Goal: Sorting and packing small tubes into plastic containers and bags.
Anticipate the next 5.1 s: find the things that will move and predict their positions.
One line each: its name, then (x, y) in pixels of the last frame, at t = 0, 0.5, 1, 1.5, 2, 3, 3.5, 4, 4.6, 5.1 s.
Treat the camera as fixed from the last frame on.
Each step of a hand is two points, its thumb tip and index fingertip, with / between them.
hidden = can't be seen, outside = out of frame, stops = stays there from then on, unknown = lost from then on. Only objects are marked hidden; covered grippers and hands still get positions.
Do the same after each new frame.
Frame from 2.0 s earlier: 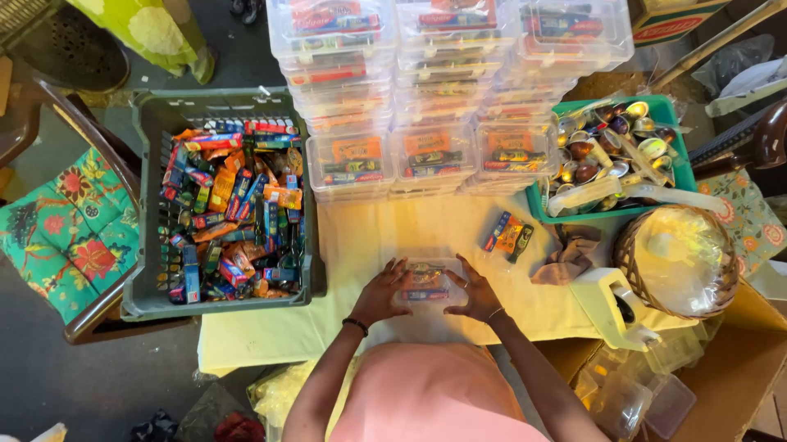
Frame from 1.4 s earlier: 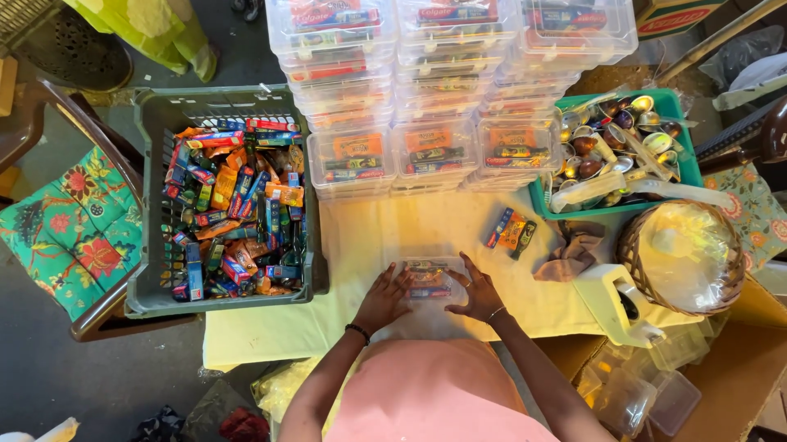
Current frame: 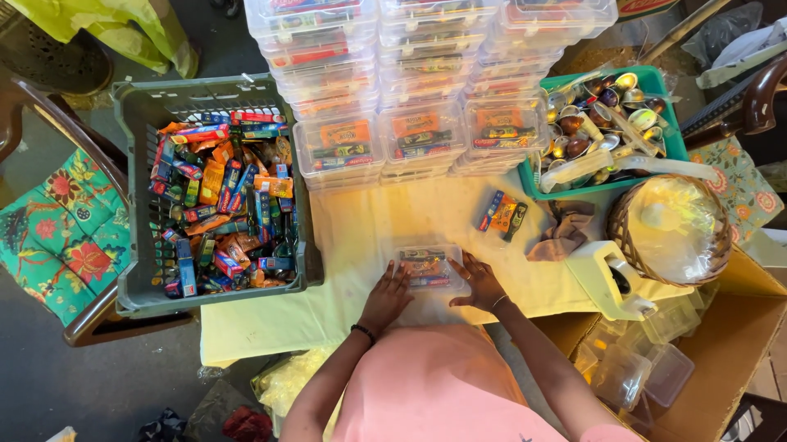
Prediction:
clear lidded container with toothpaste packs: (427, 269) (426, 266) (341, 136) (339, 145) stops
clear lidded plastic container: hidden hidden hidden hidden hidden hidden (576, 311) (457, 272) (432, 250) (419, 250)
left hand: (412, 298)/(408, 272) (411, 291)/(409, 273) (330, 182)/(322, 156) (370, 321)/(374, 312) (430, 274)/(431, 262) (489, 308)/(490, 303) (521, 334)/(522, 282) (464, 276)/(430, 260) (403, 275)/(404, 260) (468, 293)/(467, 296)
right hand: (450, 305)/(451, 259) (450, 292)/(449, 257) (392, 175)/(396, 145) (477, 296)/(476, 290) (562, 353)/(569, 355) (559, 338)/(572, 333) (588, 318)/(591, 307) (463, 315)/(466, 259) (485, 227)/(479, 212) (512, 223)/(510, 224)

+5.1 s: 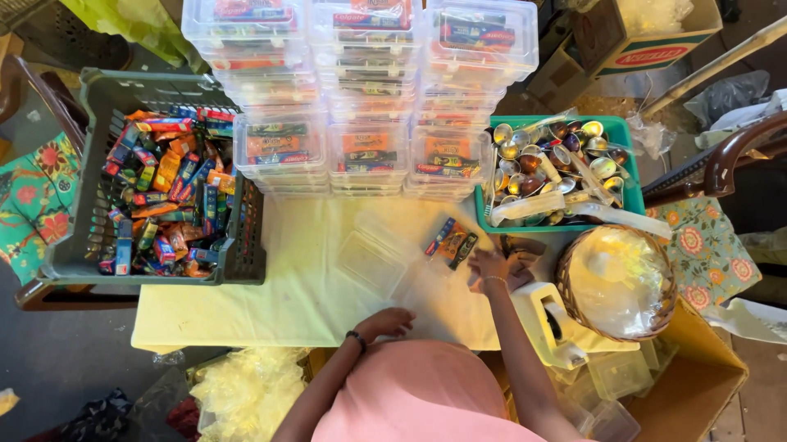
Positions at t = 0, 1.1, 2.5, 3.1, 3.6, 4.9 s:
small bagged bundle of toothpaste packs: (451, 243) (469, 276) (355, 266) (355, 251) (367, 251) (374, 254)
left hand: (412, 315)/(414, 319) (436, 285)/(441, 285) (364, 282)/(366, 285) (355, 268)/(357, 265) (373, 266)/(369, 248) (361, 285)/(369, 229)
right hand: (477, 251)/(475, 251) (484, 270)/(485, 270) (379, 251)/(376, 248) (381, 246)/(375, 239) (388, 261)/(384, 255) (379, 294)/(379, 253)

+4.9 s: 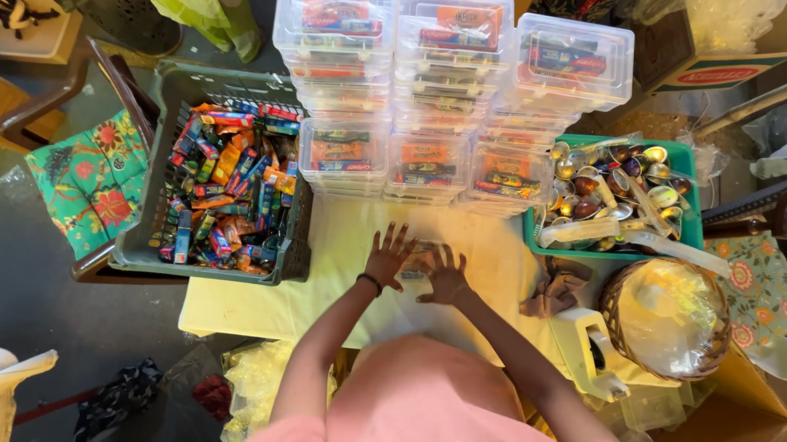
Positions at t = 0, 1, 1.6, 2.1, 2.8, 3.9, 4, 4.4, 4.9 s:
small bagged bundle of toothpaste packs: (418, 262) (418, 261) (419, 259) (407, 296) (444, 243) (431, 159) stops
clear lidded plastic container: (418, 262) (418, 262) (419, 259) (407, 296) (442, 244) (427, 160) stops
left hand: (402, 291)/(414, 236) (394, 290)/(417, 243) (397, 289)/(419, 240) (382, 320)/(410, 276) (308, 314)/(342, 297) (301, 329)/(337, 291) (300, 333)/(336, 293) (307, 323)/(340, 292) (366, 328)/(347, 283)
right hand: (419, 301)/(421, 260) (433, 298)/(422, 259) (435, 297)/(424, 259) (412, 333)/(413, 293) (431, 269)/(451, 235) (395, 323)/(392, 296) (395, 332)/(392, 303) (401, 337)/(400, 315) (470, 339)/(468, 332)

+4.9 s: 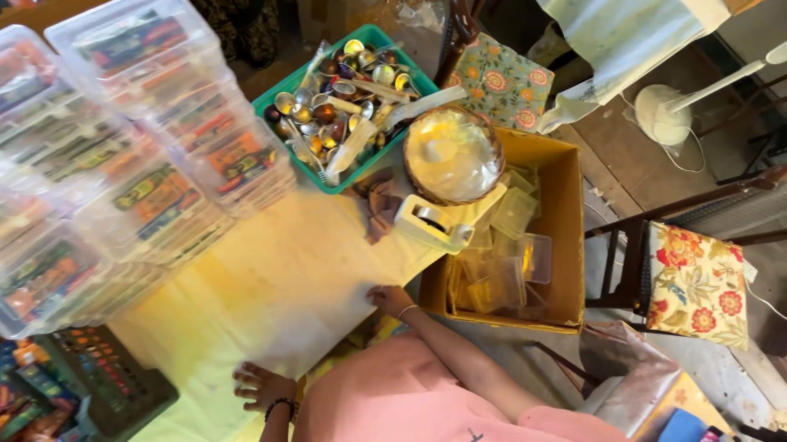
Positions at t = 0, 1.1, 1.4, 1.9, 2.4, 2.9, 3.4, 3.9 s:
empty clear plastic container: hidden hidden hidden hidden (536, 257) (303, 241) stops
small clear plastic bag: hidden hidden hidden hidden hidden hidden (470, 154) (417, 260)
left hand: (294, 376)/(240, 363) outside/(274, 424) outside/(269, 435) outside/(274, 427) unknown
right hand: (371, 300)/(367, 295) (481, 241)/(471, 252) (495, 238)/(485, 246) (513, 240)/(508, 256) (510, 266)/(530, 261) (467, 198)/(464, 192) (476, 151)/(475, 152) (448, 243)/(442, 242)

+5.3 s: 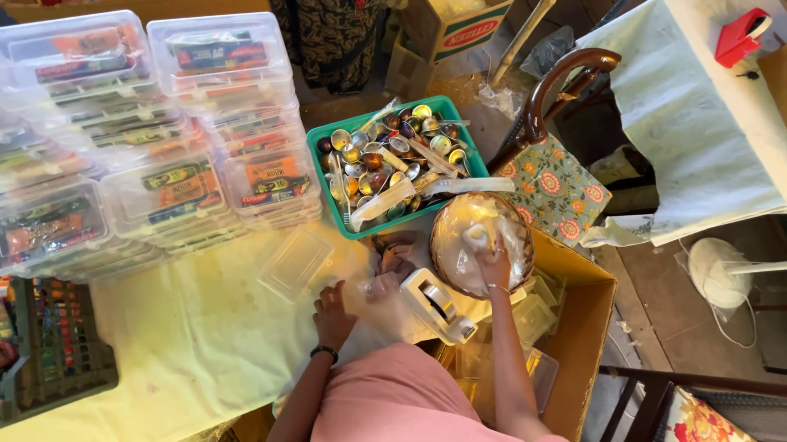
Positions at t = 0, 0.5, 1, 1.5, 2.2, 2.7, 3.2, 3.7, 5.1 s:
small clear plastic bag: (373, 301) (356, 304) (327, 304) (312, 307) (232, 331) hidden hidden hidden (193, 315)
small red and blue toothpaste tube: hidden hidden hidden hidden hidden hidden (46, 388) (65, 329) (230, 319)
left hand: (356, 319)/(344, 290) (336, 320)/(332, 310) (315, 318)/(310, 314) (292, 317)/(298, 313) (245, 344)/(244, 337) (236, 370)/(221, 353) (227, 372)/(228, 363) (201, 309)/(192, 323) (210, 349)/(209, 337)
right hand: (472, 249)/(497, 229) (515, 233)/(522, 226) (437, 285)/(444, 272) (348, 320)/(351, 293) (284, 328)/(284, 315) (51, 371)/(15, 375) (65, 393)/(49, 406) (95, 318)/(97, 307) (242, 321)/(253, 315)

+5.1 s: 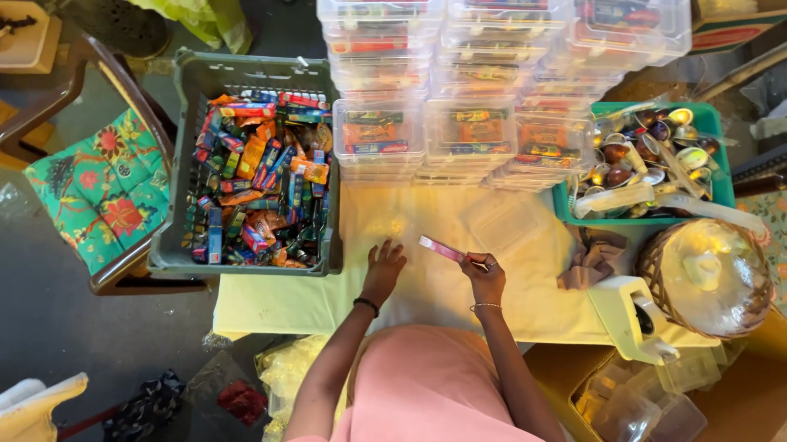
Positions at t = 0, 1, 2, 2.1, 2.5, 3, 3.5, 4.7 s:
small clear plastic bag: (391, 233) (391, 237) (401, 239) (405, 242) (414, 250) (435, 253) (440, 252) (436, 258)
small red and blue toothpaste tube: (448, 252) (465, 264) (458, 269) (451, 268) (454, 270) (453, 256) (438, 262) (422, 272)
left hand: (395, 268)/(398, 258) (409, 267)/(405, 257) (415, 265)/(413, 264) (419, 265)/(418, 264) (426, 260)/(422, 261) (458, 284)/(453, 278) (463, 282)/(458, 276) (427, 255)/(427, 242)
right hand: (461, 258)/(467, 257) (479, 271)/(485, 271) (473, 275)/(478, 274) (470, 275)/(474, 274) (467, 274)/(473, 273) (465, 270)/(472, 270) (462, 280)/(467, 276) (445, 295)/(451, 291)

